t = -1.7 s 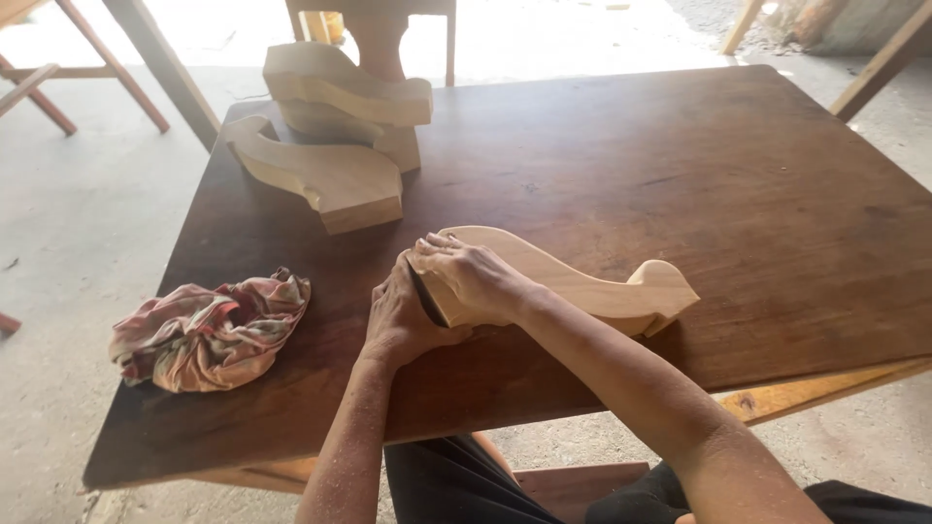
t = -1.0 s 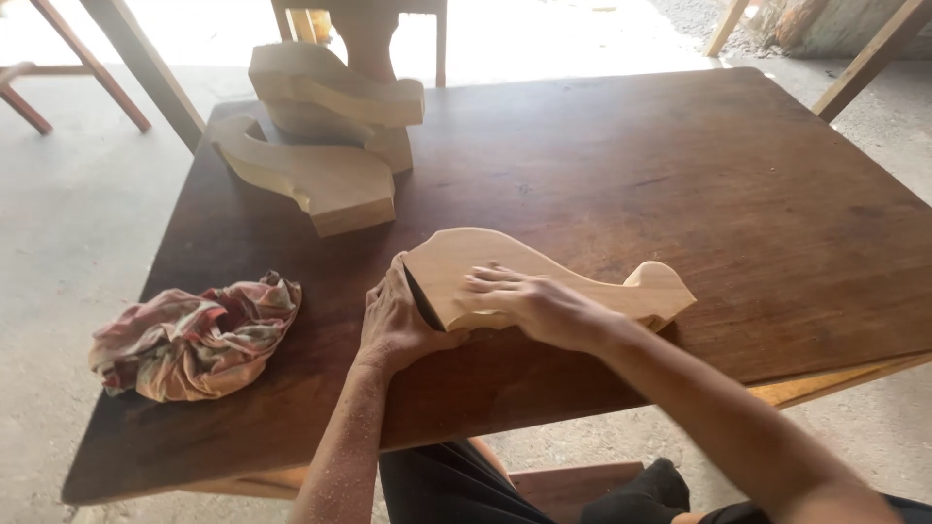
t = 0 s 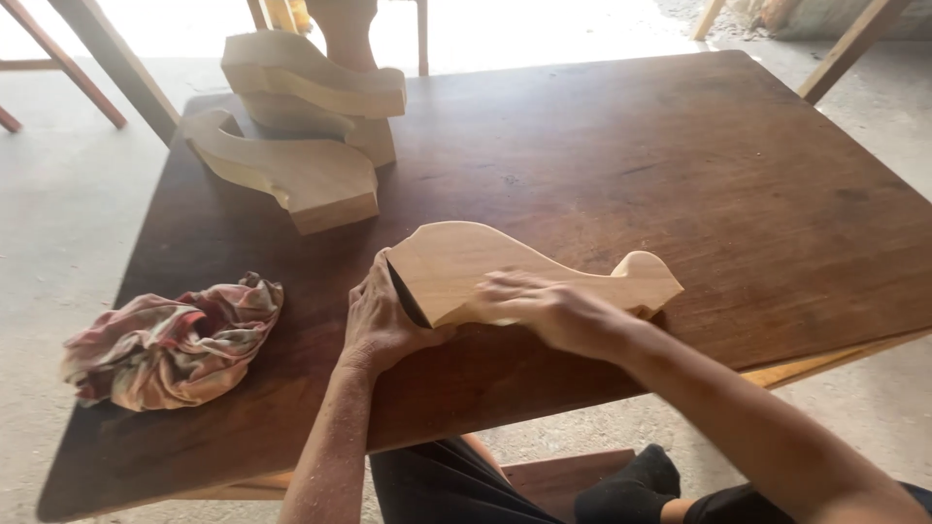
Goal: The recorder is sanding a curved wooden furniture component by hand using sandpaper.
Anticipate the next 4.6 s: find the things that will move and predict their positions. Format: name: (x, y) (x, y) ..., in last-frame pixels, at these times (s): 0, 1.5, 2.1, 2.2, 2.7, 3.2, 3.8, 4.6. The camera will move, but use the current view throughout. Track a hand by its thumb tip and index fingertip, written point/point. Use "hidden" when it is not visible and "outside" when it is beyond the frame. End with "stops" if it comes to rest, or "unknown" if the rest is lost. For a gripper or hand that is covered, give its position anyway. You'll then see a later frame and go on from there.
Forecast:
curved wooden furniture leg: (524, 265) (515, 297) (506, 304) (517, 301) (514, 302) (518, 273) (531, 274) (517, 277)
small piece of sandpaper: hidden (446, 230) (462, 247) (465, 251) (454, 251) hidden hidden hidden
left hand: (457, 337)/(389, 246) (457, 337)/(398, 257) (456, 337)/(405, 255) (459, 338)/(404, 256) (462, 336)/(406, 255) (464, 326)/(411, 254) (475, 331)/(419, 256) (474, 327)/(421, 253)
right hand: (523, 303)/(486, 311) (455, 234)/(446, 225) (448, 251)/(432, 246) (486, 263)/(462, 249) (472, 262)/(449, 255) (582, 287)/(542, 287) (635, 296)/(598, 296) (534, 258)/(519, 241)

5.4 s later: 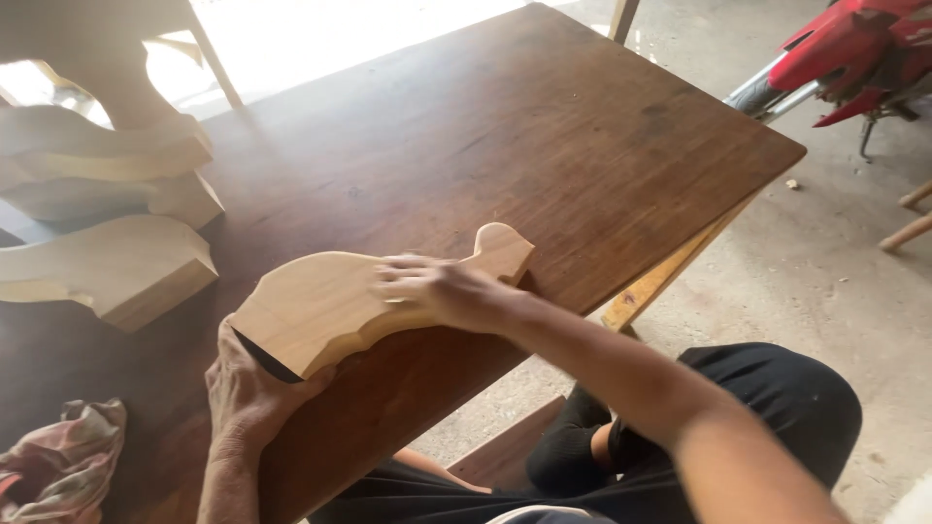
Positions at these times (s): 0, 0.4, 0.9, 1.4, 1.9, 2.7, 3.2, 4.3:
curved wooden furniture leg: (364, 298) (378, 301) (388, 286) (362, 299) (363, 295) (361, 294) (364, 298) (359, 292)
small piece of sandpaper: hidden hidden (535, 213) (490, 225) (494, 227) (502, 234) (489, 232) (485, 246)
left hand: (333, 372)/(244, 318) (339, 371)/(246, 322) (432, 347)/(331, 257) (514, 296)/(462, 274) (511, 294)/(460, 275) (513, 292)/(462, 274) (514, 297)/(461, 277) (490, 307)/(438, 268)
right hand: (399, 297)/(381, 290) (432, 294)/(423, 289) (542, 212)/(532, 203) (500, 232)/(494, 225) (497, 238)/(492, 226) (505, 234)/(497, 225) (490, 224)/(489, 231) (483, 264)/(474, 251)

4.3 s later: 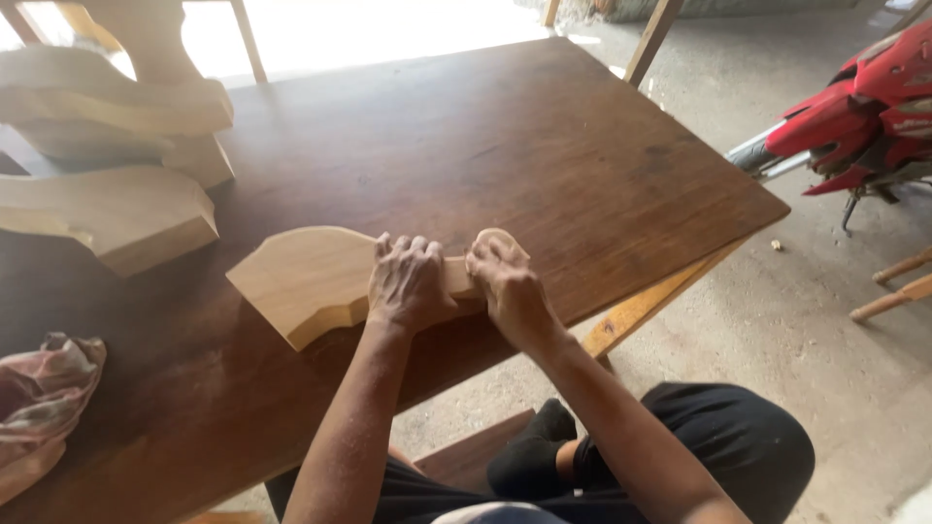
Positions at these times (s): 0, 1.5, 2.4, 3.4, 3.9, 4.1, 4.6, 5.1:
curved wooden furniture leg: (352, 277) (347, 331) (343, 326) (337, 283) (343, 274) (346, 275) (329, 268) (328, 263)
small piece of sandpaper: (482, 250) (491, 237) (493, 238) (472, 220) (493, 236) (486, 226) (494, 234) (491, 223)
left hand: (477, 310)/(433, 265) (492, 298)/(449, 275) (484, 278)/(447, 274) (499, 282)/(442, 263) (501, 280)/(449, 259) (502, 278)/(448, 263) (433, 298)/(397, 219) (422, 299)/(377, 270)
right hand: (477, 267)/(470, 254) (504, 237)/(494, 234) (498, 243)/(493, 231) (478, 221)/(475, 213) (496, 252)/(491, 234) (490, 226)/(487, 218) (496, 239)/(491, 223) (480, 233)/(479, 217)

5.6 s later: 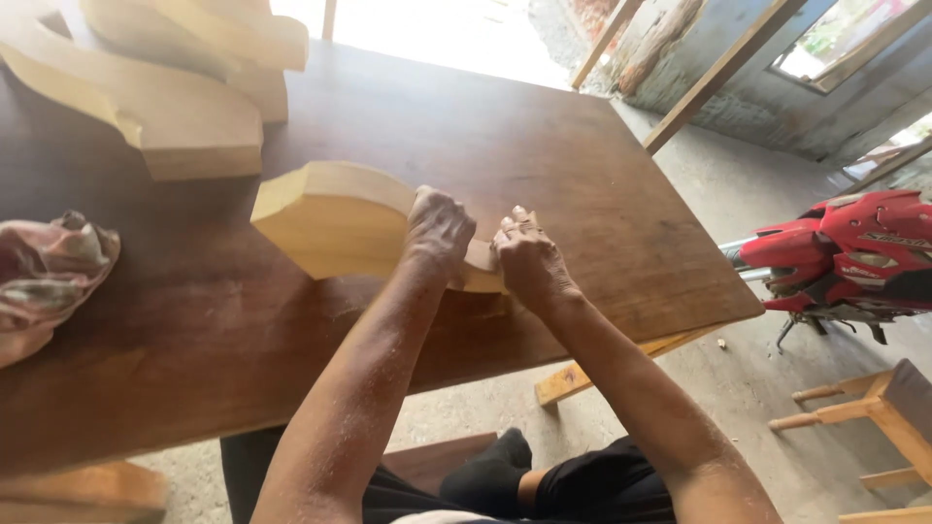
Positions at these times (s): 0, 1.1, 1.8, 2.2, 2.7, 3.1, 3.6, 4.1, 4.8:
small piece of sandpaper: (518, 223) (525, 227) (524, 245) (507, 252) (507, 252) (511, 252) (521, 245) (514, 228) (534, 249)
left hand: (457, 290)/(434, 241) (466, 290)/(432, 247) (460, 300)/(430, 252) (457, 299)/(426, 253) (455, 304)/(419, 257) (455, 307)/(424, 258) stops
right hand: (500, 243)/(500, 233) (514, 248)/(509, 236) (513, 266)/(509, 250) (509, 266)/(506, 247) (507, 265)/(505, 250) (505, 264)/(509, 254) (502, 269)/(506, 255) (516, 231)/(519, 222) (535, 257)/(536, 246)

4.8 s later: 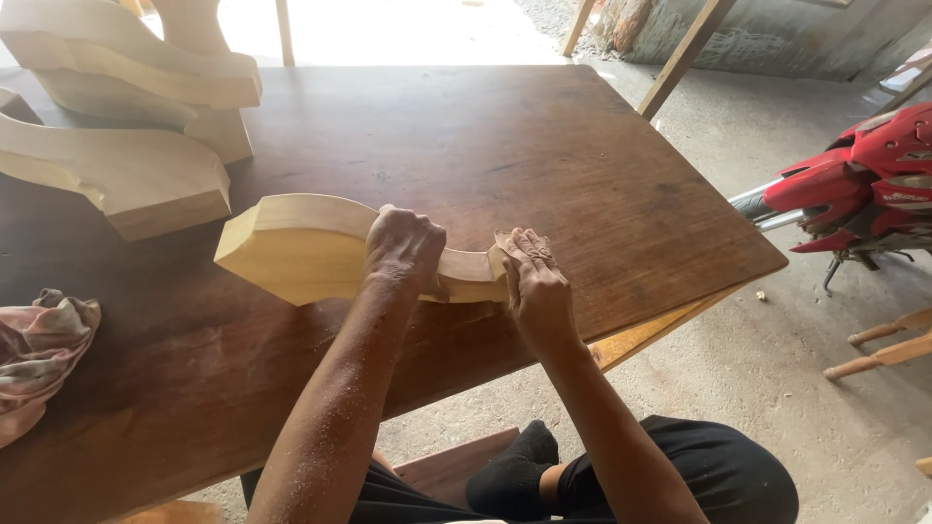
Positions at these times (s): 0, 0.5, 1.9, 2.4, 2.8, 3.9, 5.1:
curved wooden furniture leg: (349, 252) (351, 259) (358, 266) (353, 261) (351, 255) (387, 251) (414, 228)
small piece of sandpaper: (505, 243) (507, 248) (509, 245) (512, 260) (506, 247) (526, 262) (462, 252)
left hand: (444, 309)/(400, 264) (443, 310)/(403, 266) (416, 332)/(394, 280) (415, 349)/(399, 292) (423, 358)/(409, 300) (507, 263)/(487, 261) (409, 173)/(389, 107)
right hand: (507, 252)/(508, 239) (514, 259)/(515, 248) (518, 249)/(509, 242) (517, 269)/(514, 256) (510, 258)/(507, 249) (533, 274)/(524, 257) (522, 288)/(509, 269)

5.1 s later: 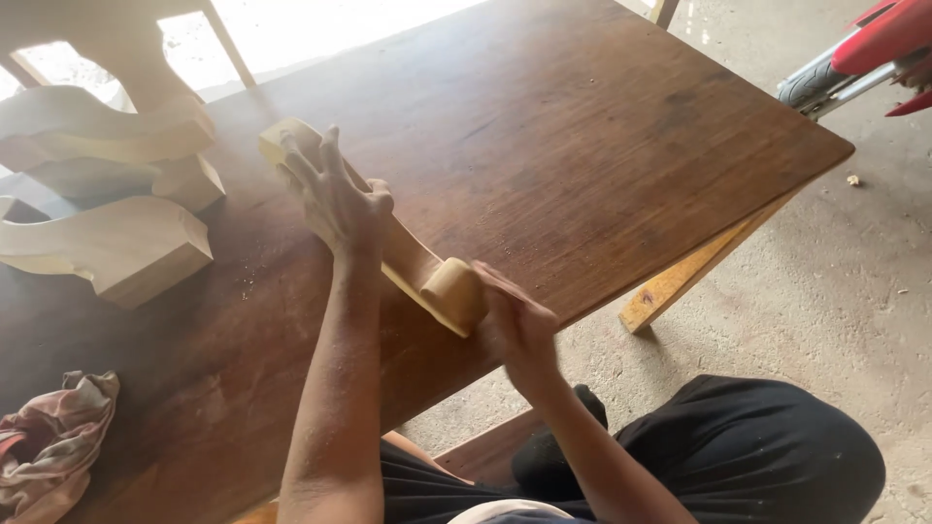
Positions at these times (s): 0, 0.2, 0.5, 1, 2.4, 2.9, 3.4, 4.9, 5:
small piece of sandpaper: (436, 261) (426, 262) (439, 259) (430, 269) (436, 286) hidden hidden (433, 301) (413, 298)
left hand: (371, 190)/(328, 131) (377, 194)/(348, 142) (379, 189)/(358, 148) (374, 196)/(357, 151) (365, 200)/(353, 157) (357, 195)/(353, 157) (358, 196)/(350, 156) (356, 191)/(345, 157) (351, 190)/(346, 156)
right hand: (495, 292)/(482, 273) (448, 266)/(434, 278) (466, 259)/(446, 254) (445, 281)/(429, 270) (457, 299)/(448, 275) (414, 303)/(403, 287) (409, 337)/(399, 315) (441, 327)/(426, 312) (421, 332)/(407, 310)

